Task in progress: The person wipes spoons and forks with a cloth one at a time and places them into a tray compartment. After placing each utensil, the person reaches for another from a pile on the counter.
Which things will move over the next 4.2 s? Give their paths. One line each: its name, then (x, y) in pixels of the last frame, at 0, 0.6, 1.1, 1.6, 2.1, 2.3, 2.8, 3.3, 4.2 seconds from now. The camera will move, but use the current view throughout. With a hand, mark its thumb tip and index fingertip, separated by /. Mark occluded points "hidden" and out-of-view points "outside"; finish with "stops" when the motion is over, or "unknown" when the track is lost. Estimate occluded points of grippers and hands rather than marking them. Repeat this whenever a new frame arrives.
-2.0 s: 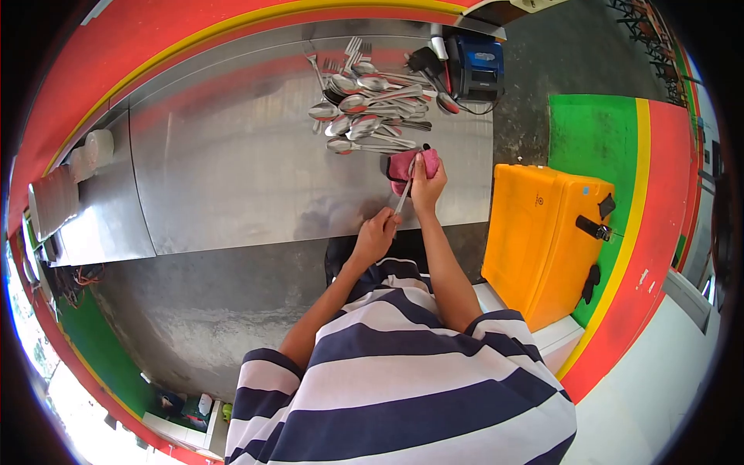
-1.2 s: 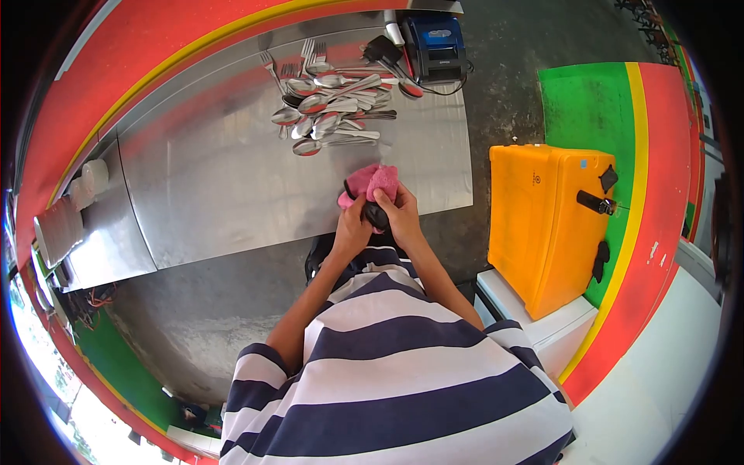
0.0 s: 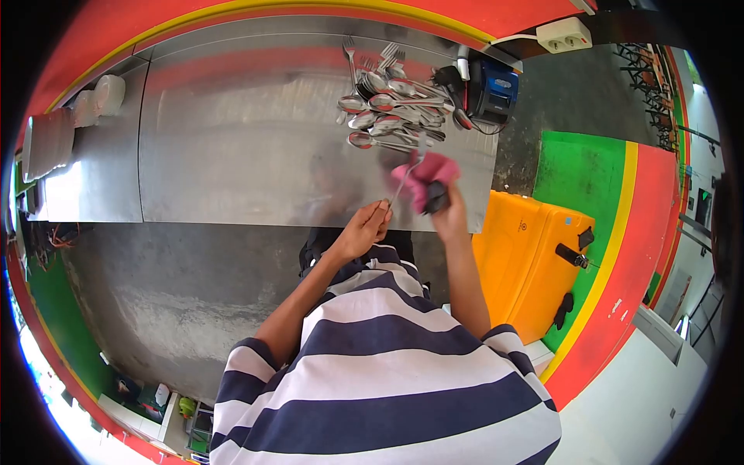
pink and dark gray cloth: (427, 181) (405, 190) (418, 170) (449, 163) (423, 153) (428, 150) (432, 155) (411, 166) (419, 179)
metal fork: (406, 177) (444, 169) (415, 189) (427, 149) (463, 143) (429, 181) (429, 191) (406, 155) outside
left hand: (385, 205)/(388, 221) (403, 208)/(401, 210) (394, 211)/(392, 214) (400, 187)/(400, 192) (417, 186)/(416, 188) (424, 195)/(418, 198) (402, 208)/(396, 210) (383, 186)/(380, 207) (499, 31)/(487, 32)
right hand: (455, 179)/(440, 173) (431, 181)/(424, 181) (456, 155)/(447, 158) (495, 166)/(476, 150) (457, 145)/(445, 150) (479, 138)/(470, 146) (483, 147)/(477, 153) (415, 174)/(404, 159) (520, 18)/(509, 6)

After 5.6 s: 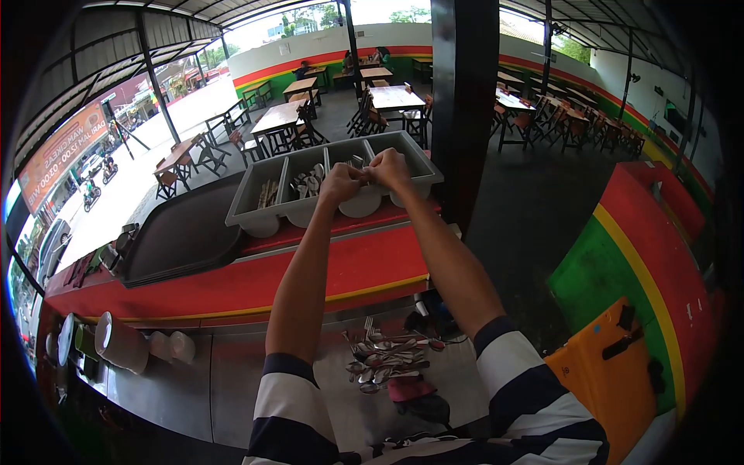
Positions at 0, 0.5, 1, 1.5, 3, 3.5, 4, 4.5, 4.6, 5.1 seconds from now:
pink and dark gray cloth: (417, 398) (417, 398) (417, 398) (406, 393) (395, 405) (394, 410) (427, 400) (459, 389) (462, 387) (467, 356)
metal fork: hidden hidden hidden hidden (349, 389) (390, 418) (416, 385) (467, 416) (469, 417) (435, 412)
left hand: (369, 180)/(364, 180) (360, 176)/(359, 175) (353, 312)/(354, 309) (345, 391)/(343, 390) (352, 402)/(355, 409) (388, 417)/(394, 428) (439, 418)/(445, 422) (474, 426)/(472, 429) (476, 427)/(476, 430) (453, 433)/(460, 434)
right hand: (365, 169)/(373, 168) (366, 165)/(371, 165) (406, 329)/(406, 324) (400, 417)/(405, 396) (406, 407)/(401, 403) (402, 409)/(398, 407) (428, 404)/(431, 398) (459, 394)/(463, 389) (463, 392)/(465, 387) (469, 372)/(473, 364)

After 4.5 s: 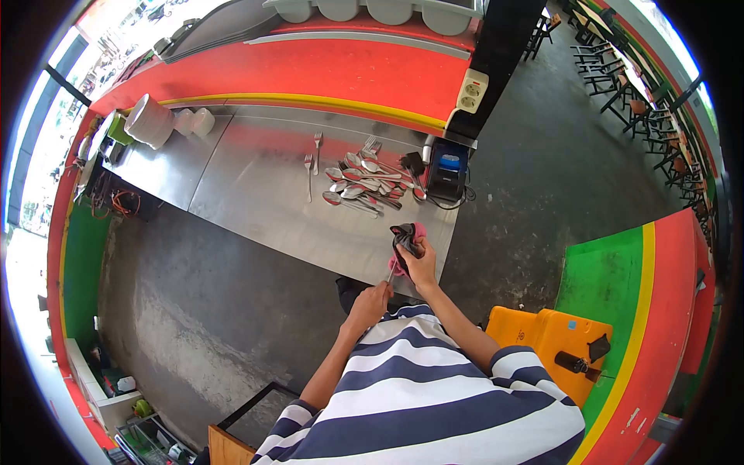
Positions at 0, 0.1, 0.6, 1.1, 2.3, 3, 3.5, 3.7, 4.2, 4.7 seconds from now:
pink and dark gray cloth: (406, 244) (409, 244) (434, 214) (364, 243) (374, 234) (409, 229) (401, 221) (403, 222) (422, 220) (375, 250)
metal fork: (391, 274) (392, 277) (366, 248) (362, 221) hidden (375, 239) (383, 253) (381, 253) (384, 260) (376, 227)
left hand: (389, 290)/(387, 294) (391, 292)/(389, 297) (367, 282)/(374, 290) (354, 264)/(355, 267) (363, 253)/(371, 266) (374, 254)/(384, 260) (379, 266)/(381, 269) (377, 263)/(380, 272) (365, 283)/(367, 289) (369, 257)/(376, 265)
right hand: (399, 246)/(407, 244) (403, 246)/(410, 244) (419, 225)/(429, 223) (360, 246)/(377, 239) (375, 240)/(373, 226) (403, 231)/(409, 223) (391, 234)/(402, 225) (394, 229)/(406, 222) (418, 214)/(425, 211) (380, 258)/(385, 246)

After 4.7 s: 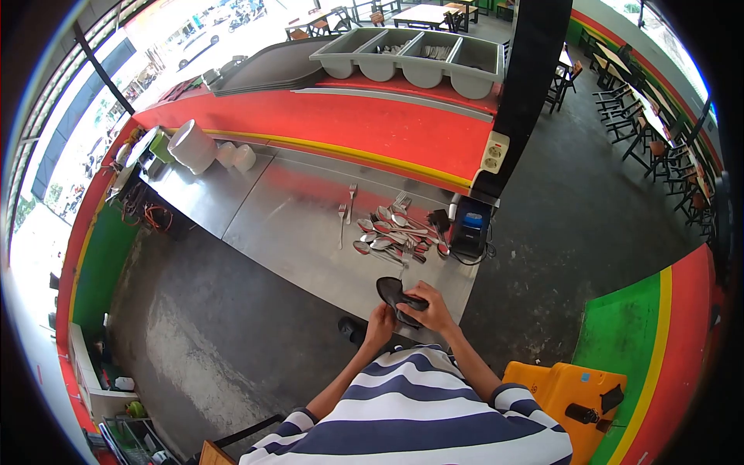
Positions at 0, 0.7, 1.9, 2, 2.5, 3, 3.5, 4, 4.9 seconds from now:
pink and dark gray cloth: (398, 299) (425, 281) (405, 291) stops
metal fork: (400, 277) (409, 306) (372, 251) (373, 249) (369, 234) (387, 169) (401, 92) (412, 27) (418, 48)
left hand: (391, 304)/(397, 312) (399, 326)/(400, 331) (365, 279)/(369, 288) (363, 274)/(367, 284) (363, 247)/(370, 252) (374, 198)/(378, 200) (388, 118)/(389, 119) (410, 40)/(406, 42) (415, 52)/(413, 54)
right hand: (401, 305)/(407, 294) (427, 282)/(435, 277) (372, 263)/(366, 258) (371, 259)/(366, 256) (368, 234)/(368, 234) (378, 185)/(382, 185) (397, 108)/(401, 108) (413, 31)/(418, 34) (423, 49)/(428, 50)

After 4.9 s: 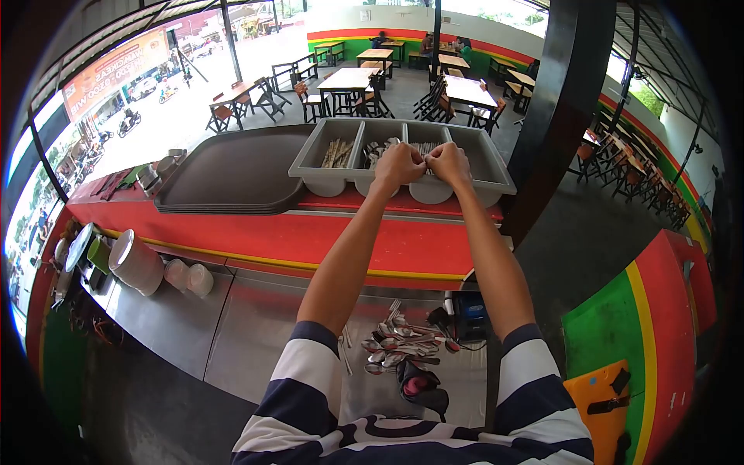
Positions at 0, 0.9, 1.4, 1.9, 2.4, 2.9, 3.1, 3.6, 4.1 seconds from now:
pink and dark gray cloth: (421, 387) (421, 387) (421, 387) (408, 389) (406, 385) (412, 377) (421, 391) (439, 394) (438, 386)
left hand: (424, 166)/(418, 165) (389, 312)/(387, 310) (360, 392)/(360, 391) (349, 371)/(342, 371) (349, 377)/(349, 378) (414, 399)/(413, 396) (428, 409)/(428, 404) (460, 422)/(459, 420) (456, 427)/(457, 426)
right hand: (430, 158)/(432, 158) (430, 246)/(429, 241) (415, 380)/(415, 378) (393, 398)/(398, 388) (401, 401)/(403, 386) (427, 399)/(427, 382) (434, 410)/(432, 393) (456, 407)/(456, 395) (453, 398)/(454, 387)

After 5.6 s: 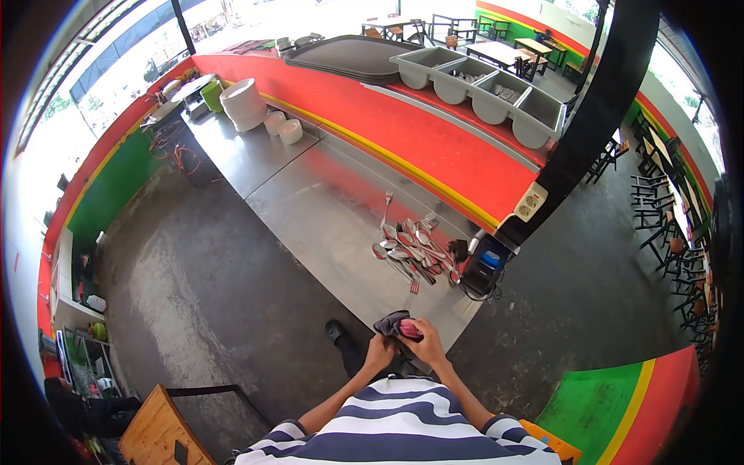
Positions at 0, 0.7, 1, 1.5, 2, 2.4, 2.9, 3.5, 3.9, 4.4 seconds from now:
pink and dark gray cloth: (398, 327) (402, 302) (407, 309) (439, 320) (411, 335) (402, 332) (407, 324) (410, 316) (421, 302) (446, 289)
metal fork: (413, 291) (390, 318) (381, 328) (402, 339) (420, 318) (413, 308) (399, 309) (400, 334) (400, 328) (399, 315)
left hand: (392, 340)/(395, 338) (374, 329)/(377, 329) (374, 332)/(379, 331) (382, 349)/(387, 346) (400, 335)/(403, 343) (400, 339)/(396, 344) (392, 326)/(397, 332) (398, 341)/(402, 346) (391, 342)/(392, 348) (389, 333)/(393, 339)
right hand: (401, 337)/(406, 321) (406, 299)/(416, 292) (412, 304)/(422, 296) (449, 310)/(456, 308) (416, 327)/(413, 321) (408, 326)/(404, 323) (405, 310)/(407, 311) (411, 323)/(415, 308) (423, 305)/(430, 291) (446, 293)/(457, 283)

